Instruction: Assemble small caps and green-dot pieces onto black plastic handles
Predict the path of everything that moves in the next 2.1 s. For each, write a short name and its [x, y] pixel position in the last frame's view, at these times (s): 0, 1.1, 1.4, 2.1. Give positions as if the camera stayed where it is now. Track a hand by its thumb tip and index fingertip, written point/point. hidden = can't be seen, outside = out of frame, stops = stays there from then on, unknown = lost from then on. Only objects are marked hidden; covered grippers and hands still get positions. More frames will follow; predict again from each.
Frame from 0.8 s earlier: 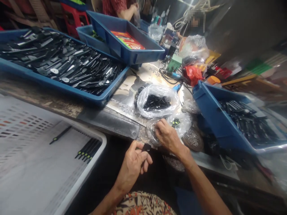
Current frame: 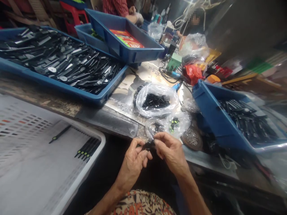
small black cap: [153, 141] [150, 146] [149, 146] hidden
left hand: [148, 149]/[146, 147] [147, 151]/[146, 152] [147, 153]/[146, 154] [146, 153]/[146, 151]
right hand: [154, 139]/[154, 138] [153, 144]/[153, 146] [151, 143]/[151, 146] [150, 145]/[150, 148]

